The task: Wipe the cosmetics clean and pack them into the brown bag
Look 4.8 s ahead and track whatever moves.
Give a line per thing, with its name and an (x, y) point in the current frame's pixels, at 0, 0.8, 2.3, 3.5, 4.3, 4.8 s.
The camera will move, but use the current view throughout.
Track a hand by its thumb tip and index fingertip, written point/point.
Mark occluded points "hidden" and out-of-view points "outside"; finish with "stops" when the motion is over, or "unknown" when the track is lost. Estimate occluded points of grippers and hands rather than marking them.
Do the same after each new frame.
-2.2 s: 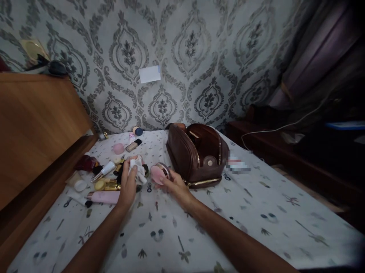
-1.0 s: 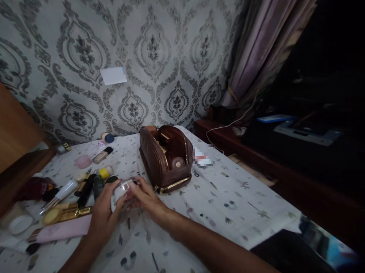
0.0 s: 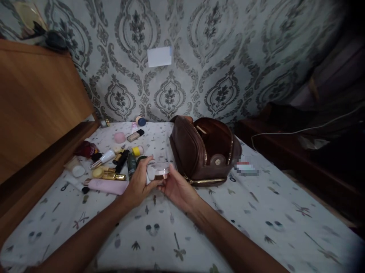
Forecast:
round pink cosmetic jar: (160, 174) (156, 169) (152, 175) (151, 179) (150, 183) (152, 184)
white wipe: (151, 174) (144, 175) (142, 177) (141, 179) (139, 177) (141, 173)
left hand: (160, 177)/(153, 158) (142, 159)/(150, 155) (147, 162)/(152, 162) (146, 161)/(152, 167) (142, 158)/(147, 162) (140, 160)/(151, 160)
right hand: (168, 163)/(160, 167) (164, 167)/(160, 165) (155, 179)/(155, 176) (153, 179)/(150, 173) (154, 179)/(152, 176) (155, 176)/(157, 177)

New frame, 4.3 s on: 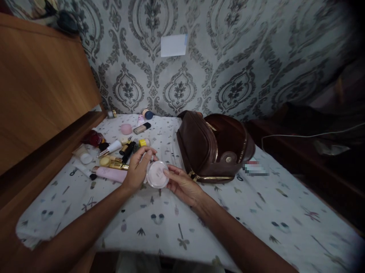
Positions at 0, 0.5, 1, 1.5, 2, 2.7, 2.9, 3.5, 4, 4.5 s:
round pink cosmetic jar: (158, 174) (160, 176) (156, 182) (161, 168) (166, 166) (172, 159) (170, 162) (171, 162) (177, 163) (174, 163)
white wipe: (148, 168) (151, 164) (153, 165) (153, 164) (157, 159) (160, 165) (157, 161) (157, 156) (170, 166) (160, 159)
left hand: (152, 150)/(156, 154) (151, 151)/(161, 152) (159, 155)/(160, 158) (153, 150)/(161, 150) (156, 163)/(161, 150) (153, 165)/(162, 171) (151, 163)/(160, 164) (160, 157)/(161, 148) (164, 169)/(172, 165) (159, 162)/(164, 152)
right hand: (163, 171)/(160, 168) (164, 168)/(165, 170) (152, 196)/(155, 175) (169, 168)/(162, 165) (167, 169)/(166, 159) (178, 156)/(169, 156) (174, 160)/(167, 157) (173, 159)/(172, 157) (180, 155)/(170, 157) (181, 156)/(172, 157)

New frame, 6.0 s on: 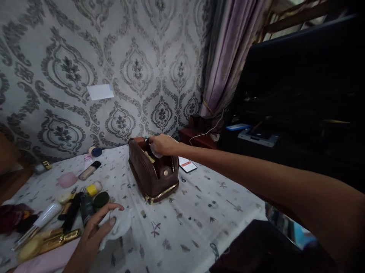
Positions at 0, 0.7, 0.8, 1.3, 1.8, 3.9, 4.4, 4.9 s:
white wipe: (118, 225) (121, 230) (122, 230) (123, 230) (125, 230) hidden hidden hidden
left hand: (116, 213)/(119, 210) (120, 218)/(125, 216) (120, 218)/(125, 216) (121, 219)/(126, 216) (123, 219)/(127, 217) (153, 166)/(150, 159) (152, 160)/(151, 156) (152, 160)/(151, 157)

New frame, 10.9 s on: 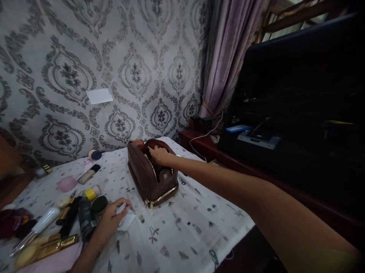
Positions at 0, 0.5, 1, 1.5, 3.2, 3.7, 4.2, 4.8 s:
white wipe: (125, 218) (152, 152) hidden hidden hidden hidden hidden (119, 231)
left hand: (132, 205)/(131, 208) (149, 154)/(149, 152) unknown
right hand: (151, 160)/(149, 154) (152, 161)/(152, 156) (153, 160)/(153, 156) (152, 160)/(153, 155) (152, 162)/(153, 157) (154, 157)/(152, 154) (155, 160)/(149, 159) (122, 254)/(123, 260)

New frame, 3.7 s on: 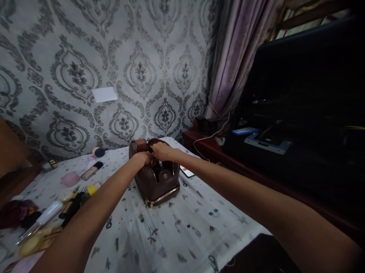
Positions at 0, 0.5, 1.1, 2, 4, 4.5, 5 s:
white wipe: hidden hidden (118, 229) (101, 229) hidden hidden hidden
right hand: (155, 156)/(154, 154) (156, 160)/(150, 159) (120, 252)/(120, 258) (93, 238)/(104, 252) (84, 232)/(90, 237) (82, 236)/(85, 238) (88, 231)/(96, 232)

